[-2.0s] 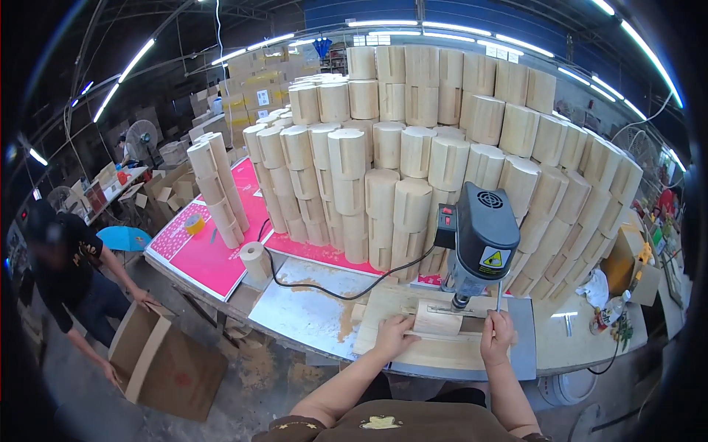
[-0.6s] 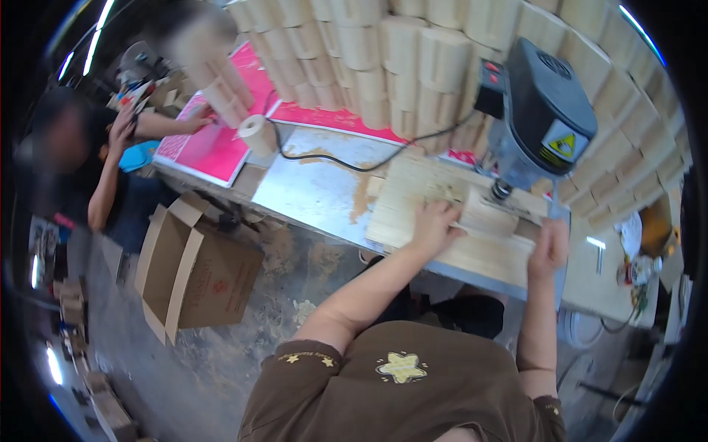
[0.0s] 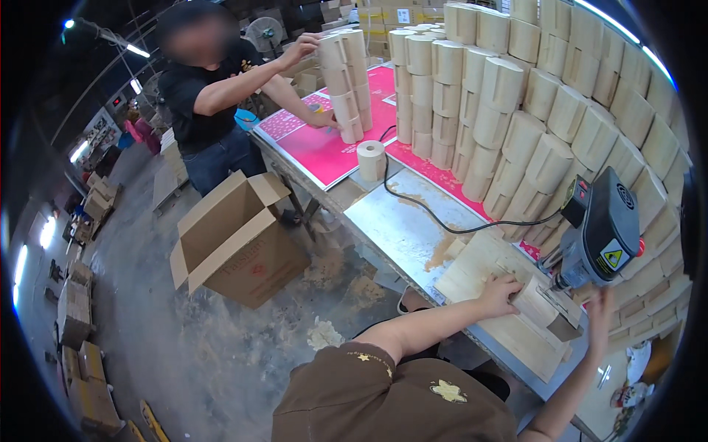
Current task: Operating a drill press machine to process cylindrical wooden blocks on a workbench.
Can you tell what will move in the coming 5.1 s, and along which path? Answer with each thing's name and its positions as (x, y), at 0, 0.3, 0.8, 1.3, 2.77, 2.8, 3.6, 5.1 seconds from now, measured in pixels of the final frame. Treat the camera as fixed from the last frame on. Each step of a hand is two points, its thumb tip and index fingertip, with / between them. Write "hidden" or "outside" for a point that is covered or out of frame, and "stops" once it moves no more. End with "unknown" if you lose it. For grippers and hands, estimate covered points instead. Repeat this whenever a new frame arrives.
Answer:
grooved cylindrical wooden block: (537, 303) (514, 306) (478, 300) (510, 318) (514, 294) (515, 295) (530, 306) (523, 304)
wooden drilling jig with guide arm: (561, 320) (542, 331) (519, 334) (530, 342) (541, 321) (542, 322) (555, 331) (548, 324)
drill press feed lever with red knob: (635, 250) (635, 250) hidden hidden (597, 306) (596, 308) hidden hidden
left hand: (514, 315)/(520, 292) (491, 315)/(496, 297) (474, 281)/(461, 291) (494, 325)/(493, 306) (487, 306)/(500, 282) (488, 306)/(501, 282) (504, 315)/(513, 292) (499, 314)/(504, 297)
right hand: (594, 298)/(602, 285) (553, 341)/(562, 331) (538, 344)/(550, 334) (535, 347)/(547, 336) (600, 308)/(600, 307) (593, 313)/(594, 312) (641, 228)/(637, 239) (553, 329)/(563, 318)

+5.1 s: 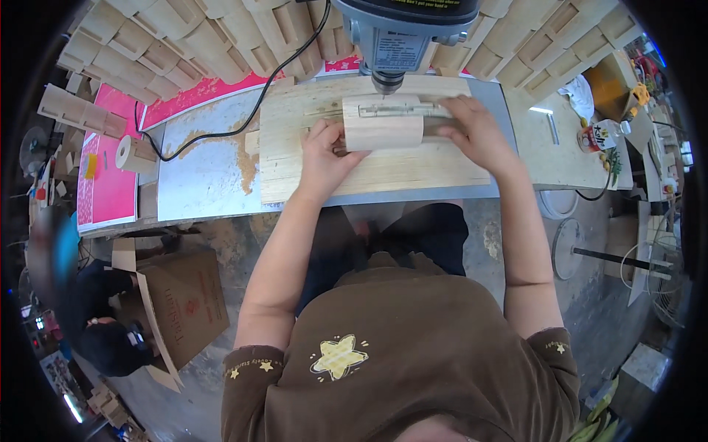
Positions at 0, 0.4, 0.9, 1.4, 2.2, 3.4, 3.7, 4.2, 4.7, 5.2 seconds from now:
grooved cylindrical wooden block: (383, 123) (281, 195) (320, 196) (384, 176) (367, 117) (371, 117) (399, 113) stops
wooden drilling jig with guide arm: (433, 123) (396, 182) (408, 188) (434, 176) (425, 120) (431, 120) (455, 120) (458, 123) (456, 118) (453, 118)
drill press feed lever with red knob: hidden hidden hidden hidden hidden (474, 70) (474, 72) (475, 76) (514, 16) hidden
left hand: (364, 154)/(353, 134) (261, 202)/(260, 199) (295, 184)/(291, 203) (355, 196)/(346, 185) (350, 154)/(334, 120) (351, 155)/(338, 122) (373, 148)/(359, 118) (377, 151)/(363, 119) (375, 149)/(360, 115) (387, 146)/(365, 117)
right hand: (446, 124)/(447, 104) (454, 176)/(455, 158) (453, 176)/(450, 157) (450, 177)/(450, 159) (448, 92)/(449, 72) (482, 92)/(479, 98) outside (479, 109)/(468, 102) outside (465, 113)/(466, 92)

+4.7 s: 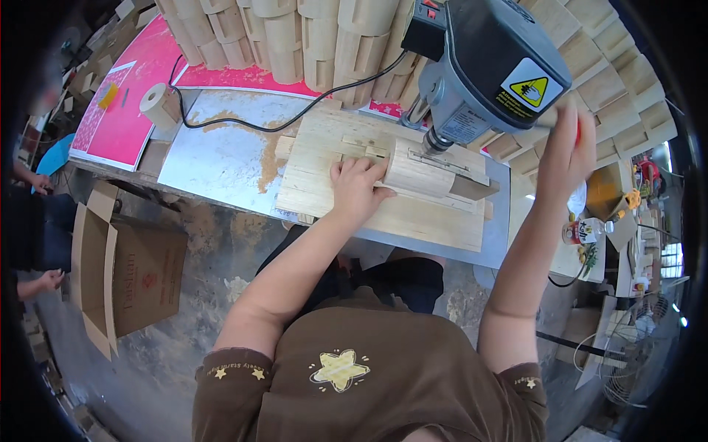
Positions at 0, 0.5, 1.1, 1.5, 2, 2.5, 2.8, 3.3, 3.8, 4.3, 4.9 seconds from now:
grooved cylindrical wooden block: (420, 169) (424, 172) (147, 110) (140, 84) (145, 87) (144, 81) stops
wooden drilling jig with guide arm: (469, 189) (466, 188) (425, 217) (423, 219) (419, 220) (419, 220) (416, 218) (413, 226) (408, 223) (412, 220) (418, 212)
drill press feed lever with red knob: (553, 126) hidden hidden hidden hidden (563, 85) stops
left hand: (390, 195)/(389, 160) (402, 195)/(392, 164) (152, 123)/(135, 107) (150, 84)/(135, 75) (153, 86)/(140, 78) outside outside unknown
right hand: (559, 110)/(551, 108) (477, 187)/(483, 169) (466, 234)/(471, 219) (466, 239)/(471, 226) (464, 242)/(469, 230) (461, 245)/(466, 230) (456, 241)/(463, 227) (456, 252)/(464, 240) (449, 250)/(458, 238) (453, 247)/(459, 232) (460, 212)/(459, 196)

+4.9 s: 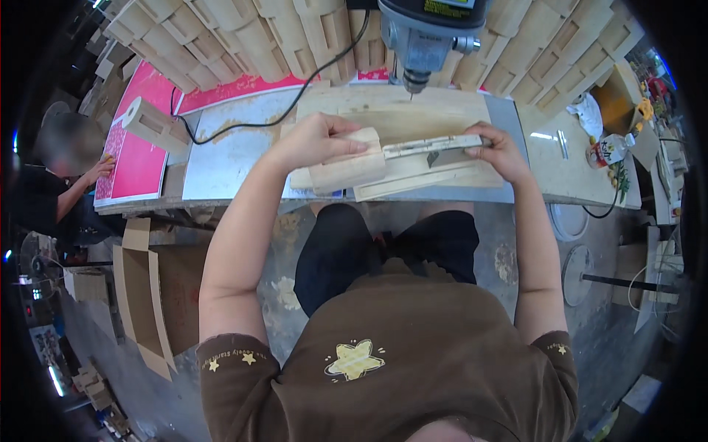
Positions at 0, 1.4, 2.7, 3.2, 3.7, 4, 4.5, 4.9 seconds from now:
grooved cylindrical wooden block: (346, 160) (403, 121) (393, 123) (391, 121) (413, 123) (413, 120) (403, 130) (411, 122)
wooden drilling jig with guide arm: (426, 164) (451, 129) (447, 129) (446, 126) (464, 130) (457, 125) (441, 135) (460, 130)
drill press feed lever with red knob: outside outside (482, 72) (482, 66) (496, 30) (494, 63) (554, 44) (496, 4)
left hand: (361, 146)/(354, 130) (394, 164)/(369, 129) (374, 156)/(365, 131) (373, 153)/(364, 129) (392, 153)/(381, 131) (392, 149)/(382, 130) (385, 156)/(375, 138) (395, 149)/(381, 127)
right hand: (467, 153)/(461, 137) (461, 128)/(463, 109) (483, 106)/(483, 103) (487, 84)/(488, 88) (500, 0)/(498, 13) (474, 105)/(473, 101) (478, 51)/(486, 61) (479, 35)/(479, 25)

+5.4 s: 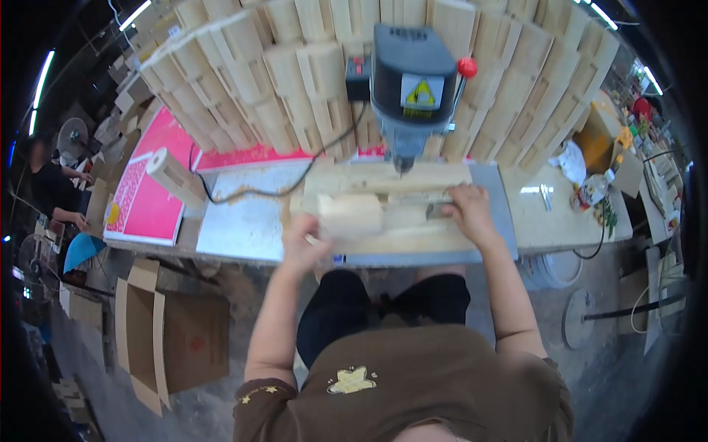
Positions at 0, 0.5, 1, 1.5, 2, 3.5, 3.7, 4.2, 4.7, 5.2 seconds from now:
grooved cylindrical wooden block: (350, 217) (354, 226) (401, 217) (390, 192) (389, 193) (407, 193) (405, 193) (405, 194) (406, 191) (337, 225)
wooden drilling jig with guide arm: (420, 210) (418, 223) (439, 220) (428, 195) (435, 197) (451, 195) (449, 196) (446, 197) (452, 196) (420, 226)
drill press feed lever with red knob: (461, 86) (461, 86) (461, 86) (461, 86) (469, 82) (463, 107) (455, 141) (455, 149) (465, 81) hidden
left hand: (333, 236)/(325, 223) (339, 211)/(336, 228) (386, 246)/(373, 219) (377, 223)/(364, 195) (369, 223)/(360, 200) (390, 219)/(381, 198) (390, 221)/(380, 198) (390, 221)/(381, 198) (395, 217)/(385, 197) (321, 242)/(315, 225)
right hand: (447, 208)/(448, 194) (442, 214)/(444, 199) (442, 218)/(444, 199) (429, 195)/(431, 174) (477, 67)/(474, 64) (465, 64)/(468, 74) (468, 154)/(466, 159) (457, 169)/(457, 167) (459, 98)/(459, 96) (453, 221)/(453, 205)

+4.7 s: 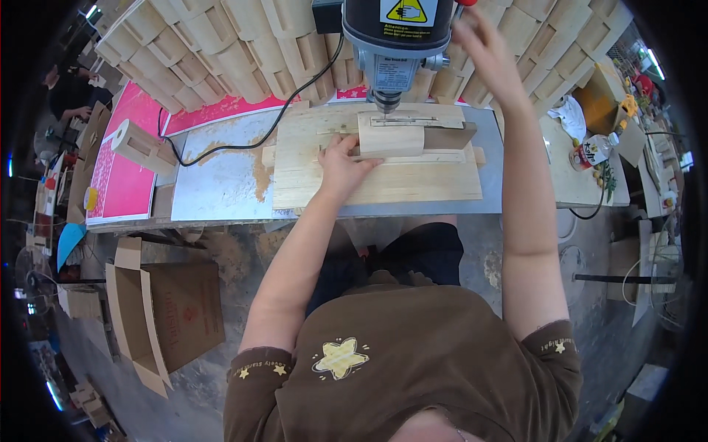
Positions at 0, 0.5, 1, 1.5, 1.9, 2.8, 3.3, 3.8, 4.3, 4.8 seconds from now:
grooved cylindrical wooden block: (391, 134) (312, 175) (325, 195) (379, 174) (380, 134) (369, 138) (371, 136) (396, 133) stops
wooden drilling jig with guide arm: (442, 139) (407, 173) (406, 183) (426, 175) (423, 137) (421, 139) (424, 139) (446, 139) (436, 136) (451, 138)
drill press feed lever with red knob: (459, 13) hidden hidden hidden outside (466, 72) (461, 90) (481, 29) (454, 90) outside
left hand: (379, 162)/(367, 141) (296, 196)/(288, 177) (299, 181)/(300, 200) (365, 203)/(348, 178) (369, 175)/(347, 140) (352, 168)/(339, 141) (353, 167)/(341, 141) (378, 164)/(363, 134) stops
right hand: (452, 30)/(452, 30) (445, 168)/(445, 150) (441, 175)/(439, 159) (436, 174)/(437, 153) (429, 140)/(429, 116) (472, 69)/(470, 72) (455, 116)/(451, 110) outside/(475, 10) (441, 126)/(439, 115) outside

